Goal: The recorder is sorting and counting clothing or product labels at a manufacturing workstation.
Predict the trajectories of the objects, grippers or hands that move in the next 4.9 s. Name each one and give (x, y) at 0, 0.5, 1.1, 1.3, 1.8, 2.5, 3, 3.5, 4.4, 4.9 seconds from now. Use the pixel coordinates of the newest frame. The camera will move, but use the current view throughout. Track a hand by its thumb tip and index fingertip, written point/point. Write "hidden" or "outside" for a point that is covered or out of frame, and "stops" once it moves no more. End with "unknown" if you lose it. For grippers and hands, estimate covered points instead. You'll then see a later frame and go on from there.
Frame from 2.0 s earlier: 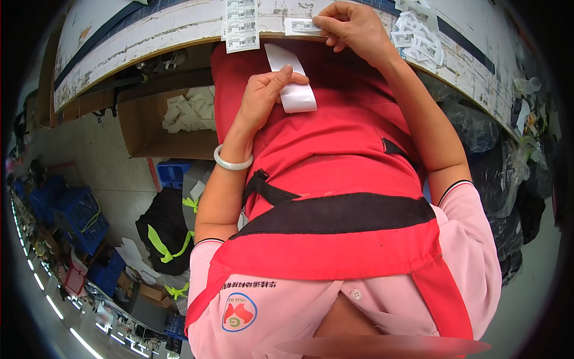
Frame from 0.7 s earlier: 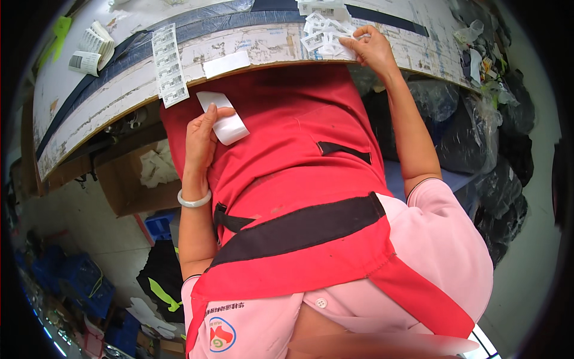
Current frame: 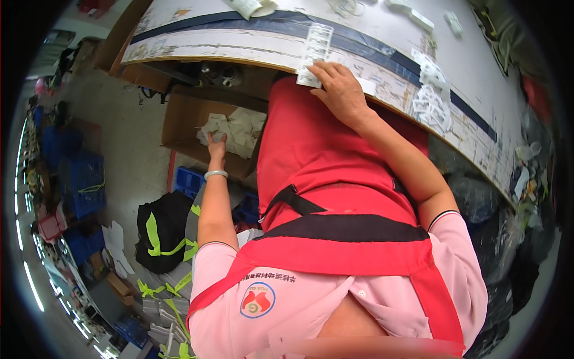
barcode label backing strip: (315, 55) (294, 96) (317, 127) (320, 124) (327, 120) (334, 124) (334, 125) (340, 128) (329, 135) (329, 133)
small barcode label: hidden hidden (327, 106) (330, 106) (332, 104) (340, 109) (341, 109) (350, 98) (375, 83) (354, 83)
small barcode label: hidden hidden hidden hidden hidden hidden hidden (348, 113) (337, 119) (337, 118)
small barcode label: hidden hidden (318, 131) (321, 128) (325, 126) (331, 130) (330, 132) (342, 124) (333, 129) (332, 128)
small barcode label: hidden hidden (312, 140) (314, 138) (320, 135) (325, 138) (324, 141) (338, 135) (327, 140) (327, 139)
small barcode label: hidden hidden (305, 148) (307, 146) (315, 143) (320, 145) (320, 147) (332, 146) (322, 151) (322, 150)
small barcode label: hidden hidden (299, 156) (302, 154) (311, 151) (315, 152) (317, 154) (328, 156) (316, 162) (317, 161)
left hand: (226, 133)/(211, 130) (286, 94)/(306, 98) (329, 113)/(334, 113) (332, 112)/(335, 111) (335, 110)/(339, 103) (342, 116)/(343, 115) (341, 116)/(343, 109) (339, 108)/(344, 111) (328, 115)/(333, 119) (329, 112)/(334, 117)
right hand: (315, 83)/(315, 71) (310, 117)/(308, 112) (341, 109)/(339, 115) (348, 107)/(340, 110) (347, 109)/(342, 113) (357, 110)/(349, 114) (348, 119)/(342, 125) (360, 96)/(358, 98) (385, 82)/(383, 85) (364, 80)/(363, 84)

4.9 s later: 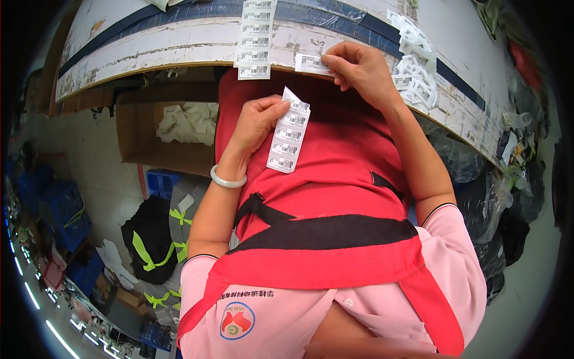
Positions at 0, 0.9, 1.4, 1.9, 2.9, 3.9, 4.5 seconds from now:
barcode label backing strip: (289, 132) (288, 131) (289, 131) (288, 131) (290, 129) (279, 126) (280, 124)
small barcode label: (313, 63) (315, 63) (316, 63) (315, 63) (410, 92) hidden hidden
small barcode label: (297, 107) (296, 105) (297, 105) (296, 105) (298, 104) (318, 70) (317, 61)
small barcode label: (292, 120) (292, 119) (292, 119) (292, 118) (294, 119) (282, 114) (284, 113)
left hand: (286, 102)/(293, 105) (284, 102)/(292, 102) (284, 102)/(292, 102) (284, 101)/(292, 102) (285, 100)/(294, 101) (274, 85)/(283, 95) (274, 84)/(284, 93)

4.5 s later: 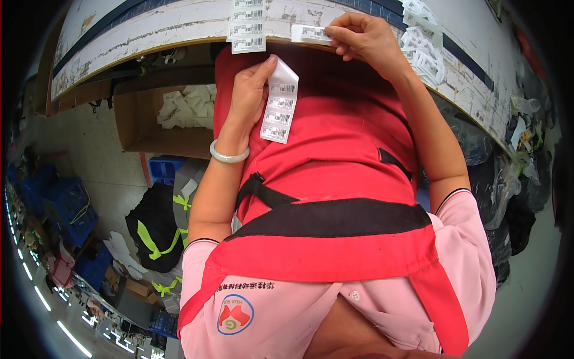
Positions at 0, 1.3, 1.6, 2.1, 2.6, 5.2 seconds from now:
barcode label backing strip: (280, 101) (278, 101) (282, 100) (284, 95) (301, 95) (290, 103)
small barcode label: (316, 34) (311, 35) (321, 35) (422, 64) hidden hidden
small barcode label: (283, 89) (281, 89) (284, 89) (284, 88) (300, 92) (404, 53)
small barcode label: (281, 103) (279, 103) (282, 103) (283, 104) (302, 108) (293, 104)
small barcode label: (278, 118) (276, 118) (279, 119) (283, 119) (304, 123) (295, 117)
small barcode label: (274, 134) (273, 133) (276, 134) (283, 135) (305, 137) (299, 131)
left hand: (272, 60)/(283, 68) (270, 60)/(281, 69) (275, 59)/(286, 67) (270, 50)/(287, 56) (289, 56)/(301, 45) (283, 87)/(292, 76)
right hand: (329, 29)/(329, 31) (325, 30)/(327, 34) (338, 31)/(337, 34) (426, 62)/(436, 60) (316, 99)/(315, 101) (405, 46)/(400, 45)

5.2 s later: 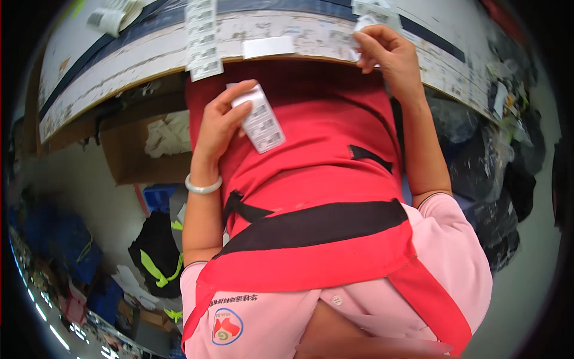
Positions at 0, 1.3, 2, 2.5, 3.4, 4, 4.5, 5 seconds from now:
barcode label backing strip: (257, 115) (264, 103) (257, 111) (257, 111) (257, 110) (259, 108) (257, 103) (251, 111)
small barcode label: (260, 116) (266, 83) (268, 44) (268, 45) (275, 44) (381, 53) hidden hidden
small barcode label: (265, 128) (272, 102) (264, 123) (264, 123) (264, 122) (271, 121) (259, 103) (274, 54)
small barcode label: (270, 141) (278, 118) (270, 137) (270, 137) (271, 136) (282, 134) (274, 116) (259, 139)
left hand: (248, 101)/(255, 89) (244, 88)/(267, 97) (251, 91)/(263, 98) unknown
right hand: (359, 36)/(355, 37) (282, 78)/(281, 77) (280, 36)/(281, 37) (278, 36)/(281, 40) (290, 35)/(289, 39) (385, 48)/(395, 40) (278, 97)/(277, 99) (287, 48)/(287, 50)

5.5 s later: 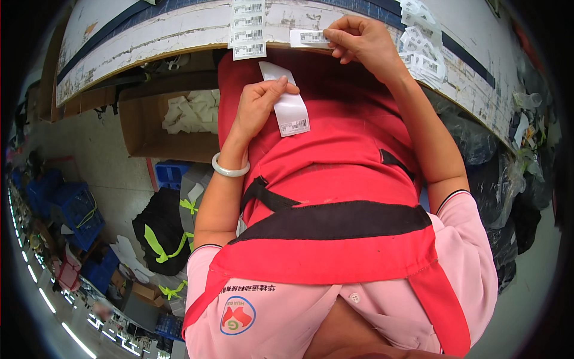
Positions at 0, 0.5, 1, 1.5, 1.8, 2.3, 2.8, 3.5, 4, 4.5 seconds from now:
barcode label backing strip: (287, 100) (286, 100) (286, 100) (288, 100) (286, 100) (299, 95) (287, 82) (282, 90) stops
small barcode label: (314, 38) (312, 39) (311, 38) (325, 41) (424, 49) hidden hidden hidden hidden hidden
small barcode label: (294, 127) (294, 128) (293, 127) (296, 127) (297, 121) (313, 118) (297, 93) (312, 38) stops
left hand: (284, 80)/(295, 93) (285, 81)/(295, 93) (285, 81)/(295, 92) (286, 81)/(296, 91) (283, 94)/(291, 87) (298, 94)/(307, 91) (300, 98)/(302, 100) (270, 74)/(291, 90) (274, 75)/(291, 90) (276, 76)/(292, 90)
right hand: (327, 32)/(327, 35) (325, 32)/(325, 35) (320, 33)/(323, 37) (347, 38)/(343, 41) (431, 55)/(433, 54) (328, 106)/(329, 105) (316, 86)/(315, 83) (328, 33)/(327, 34) stops

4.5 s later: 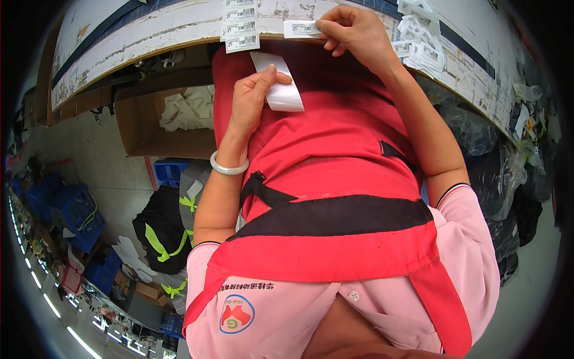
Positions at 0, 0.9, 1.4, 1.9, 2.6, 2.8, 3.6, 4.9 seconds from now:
barcode label backing strip: (279, 83) (281, 81) (262, 83) (173, 107) hidden hidden hidden hidden
small barcode label: (306, 29) (332, 34) (427, 57) hidden hidden hidden hidden hidden
left hand: (271, 67)/(288, 82) (272, 68)/(287, 80) (252, 78)/(261, 75) (180, 105)/(170, 102) (294, 35)/(288, 7) (296, 32)/(295, 13) (304, 28)/(306, 21) (297, 25)/(294, 12)
right hand: (323, 22)/(323, 27) (354, 29)/(351, 32) (435, 54)/(445, 53) (327, 32)/(328, 21) (319, 35)/(324, 20) (318, 35)/(319, 21) (321, 27)/(322, 15) (334, 26)/(336, 19)

